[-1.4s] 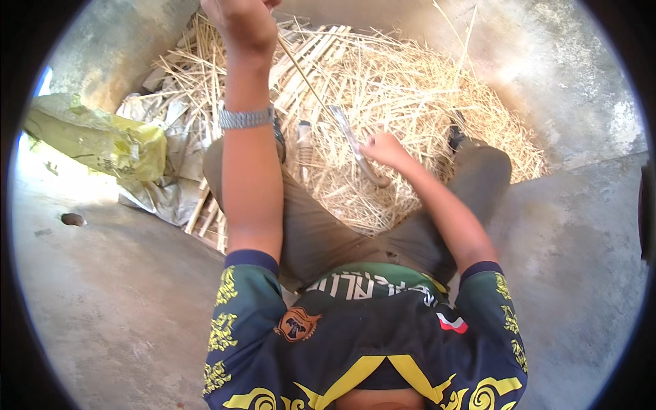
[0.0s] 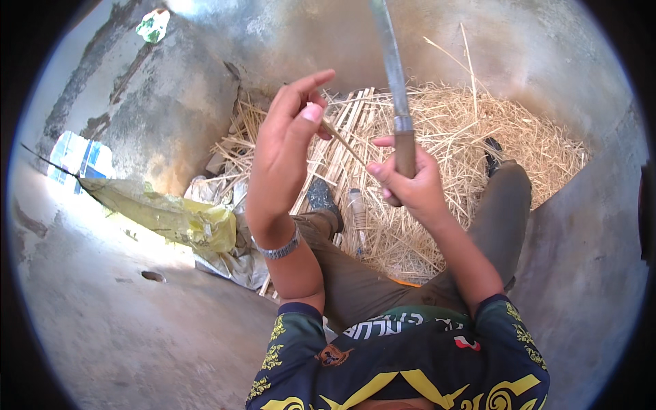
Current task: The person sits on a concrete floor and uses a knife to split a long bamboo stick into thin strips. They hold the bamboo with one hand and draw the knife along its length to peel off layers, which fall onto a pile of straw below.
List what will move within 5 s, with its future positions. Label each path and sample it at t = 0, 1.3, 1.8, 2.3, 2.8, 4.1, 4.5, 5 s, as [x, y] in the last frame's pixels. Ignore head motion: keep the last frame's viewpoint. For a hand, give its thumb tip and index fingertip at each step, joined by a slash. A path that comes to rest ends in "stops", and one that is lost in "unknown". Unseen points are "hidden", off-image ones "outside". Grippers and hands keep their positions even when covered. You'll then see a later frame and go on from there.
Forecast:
long knife with wooden handle: [399, 102] [412, 85] [399, 91] [396, 98] [397, 95] [406, 120] [363, 154] [365, 158]
long flat bamboo stick: [348, 149] [399, 137] [389, 142] [388, 149] [387, 146] [328, 145] [330, 137] [334, 140]
left hand: [314, 103]/[331, 79] [353, 121]/[340, 79] [385, 125]/[383, 113] [380, 132]/[381, 122] [379, 125]/[377, 119] [287, 101]/[285, 88] [295, 89]/[286, 87] [300, 93]/[295, 87]
right hand: [373, 165]/[378, 156] [397, 138]/[404, 137] [390, 148]/[397, 147] [386, 154]/[391, 153] [387, 151]/[392, 149] [395, 160]/[399, 171] [367, 212]/[373, 221] [379, 216]/[386, 224]

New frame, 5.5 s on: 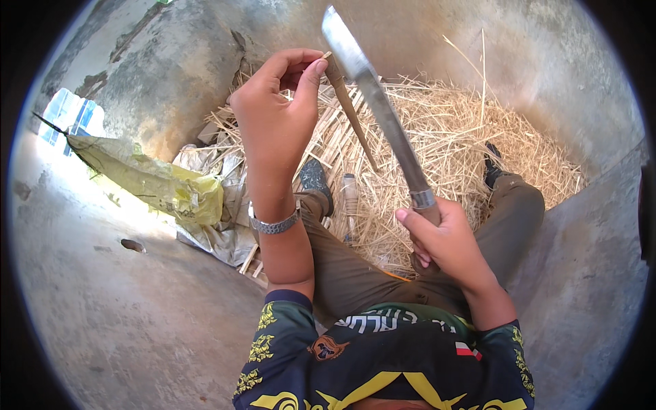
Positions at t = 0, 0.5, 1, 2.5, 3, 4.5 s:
long knife with wooden handle: [395, 138] [419, 134] [389, 144] [366, 153] [383, 179] [401, 196]
long flat bamboo stick: [351, 113] [349, 110] [350, 114] [331, 113] [342, 108] [429, 187]
left hand: [321, 62]/[317, 57] [322, 61]/[316, 54] [334, 62]/[327, 57] [296, 54]/[302, 51] [323, 52]/[333, 49] [512, 223]/[510, 198]
right hand: [400, 211]/[410, 226] [409, 204]/[417, 221] [398, 204]/[409, 217] [370, 181]/[378, 190] [386, 202]/[391, 210] [402, 222]/[407, 228]

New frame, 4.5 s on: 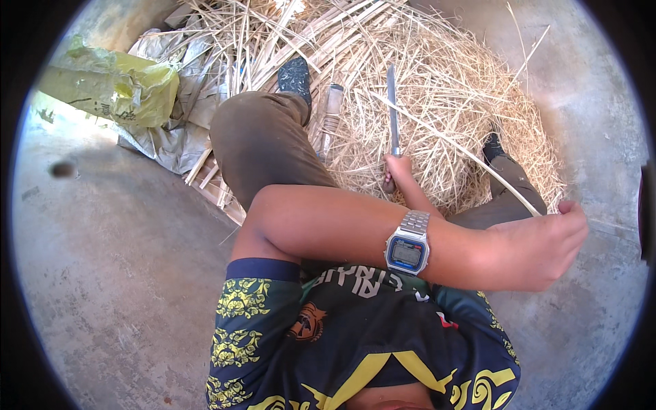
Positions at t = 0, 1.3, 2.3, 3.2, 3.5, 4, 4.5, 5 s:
long knife with wooden handle: [394, 128] [384, 115] [387, 119] [382, 129] [390, 94] [379, 131] [379, 126] [383, 120]
long flat bamboo stick: [472, 156] outside outside outside [369, 2] outside outside [388, 5]
right hand: [385, 156]/[388, 165] [374, 139]/[377, 146] [377, 144]/[379, 146] [375, 151]/[378, 155] [382, 118]/[385, 127] [375, 152]/[380, 158] [375, 151]/[377, 157] [381, 140]/[385, 146]

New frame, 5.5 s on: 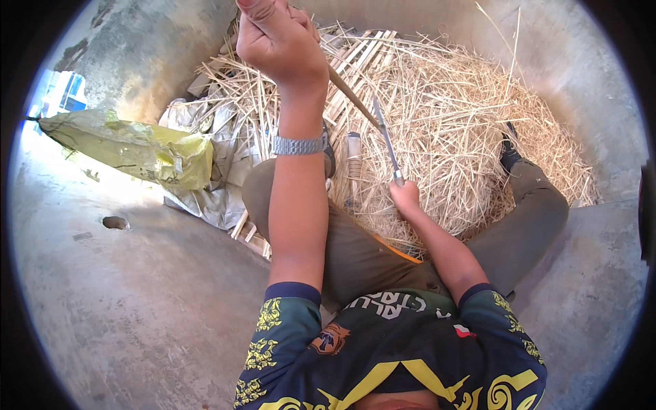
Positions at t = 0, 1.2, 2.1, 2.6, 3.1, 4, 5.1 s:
long knife with wooden handle: [392, 154] [399, 170] [397, 136] [397, 155] [398, 137] [398, 160] [400, 169]
long flat bamboo stick: [341, 86] [342, 86] [329, 81] [332, 74] [330, 78] [331, 74] [323, 74]
left hand: outside/[287, 22] outside/[272, 14] [199, 12]/[239, 25] [206, 3]/[250, 21] [213, 10]/[244, 29] [219, 4]/[248, 27] [209, 5]/[244, 27]
right hand: [392, 183]/[396, 190] [399, 187]/[404, 190] [405, 169]/[408, 175] [403, 182]/[405, 186] [400, 171]/[400, 175] [399, 185]/[402, 189] [403, 189]/[406, 194]

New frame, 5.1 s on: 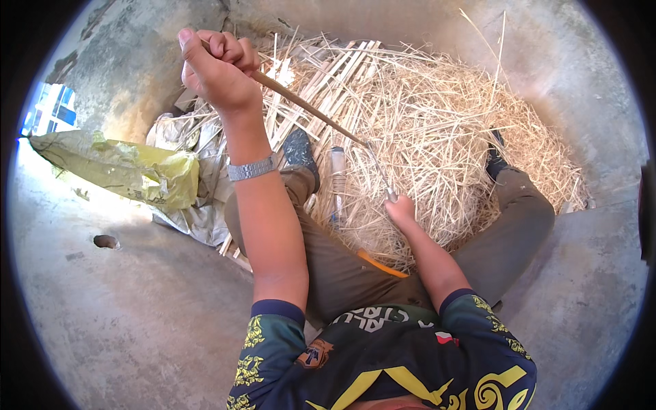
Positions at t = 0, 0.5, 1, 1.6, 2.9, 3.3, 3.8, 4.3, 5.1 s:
long knife with wooden handle: [384, 182] [371, 121] [387, 178] [397, 110] [331, 112] [329, 106] [340, 121] [360, 159] [342, 131]
long flat bamboo stick: [295, 99] [299, 105] [291, 103] [301, 98] [320, 99] [319, 103] [334, 106] [342, 105] [318, 97]
left hand: [181, 33]/[216, 53] [187, 25]/[221, 51] [179, 33]/[217, 46] [204, 21]/[226, 57] [230, 31]/[251, 66] [234, 31]/[257, 67] [249, 27]/[273, 63] [249, 26]/[278, 65] [213, 30]/[239, 54]
right hand: [388, 202]/[391, 207] [375, 165]/[383, 173] [390, 193]/[391, 197] [385, 150]/[391, 161] [349, 180]/[354, 189] [347, 176]/[352, 189] [355, 181]/[363, 194] [362, 180]/[364, 187] [368, 170]/[370, 178]

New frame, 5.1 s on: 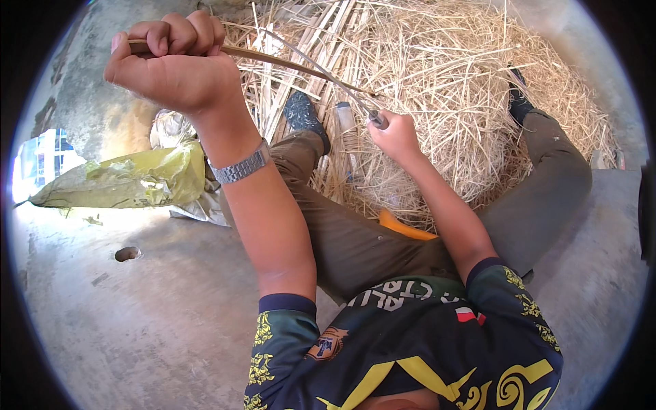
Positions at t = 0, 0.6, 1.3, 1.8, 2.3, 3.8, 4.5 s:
long knife with wooden handle: [338, 84] [394, 116] [395, 139] [398, 140] [397, 140] [345, 80] [335, 64]
long flat bamboo stick: [272, 59] [264, 62] [262, 64] [194, 146] [174, 133] [280, 60] [282, 43]
left hand: [122, 45]/[161, 50] [114, 56]/[150, 61] [110, 61]/[148, 57] unknown
right hand: [375, 123]/[379, 130] [398, 139]/[401, 147] [399, 161]/[402, 165] [398, 159]/[400, 164] [397, 161]/[401, 163] [370, 133]/[377, 144] [356, 114]/[365, 128]

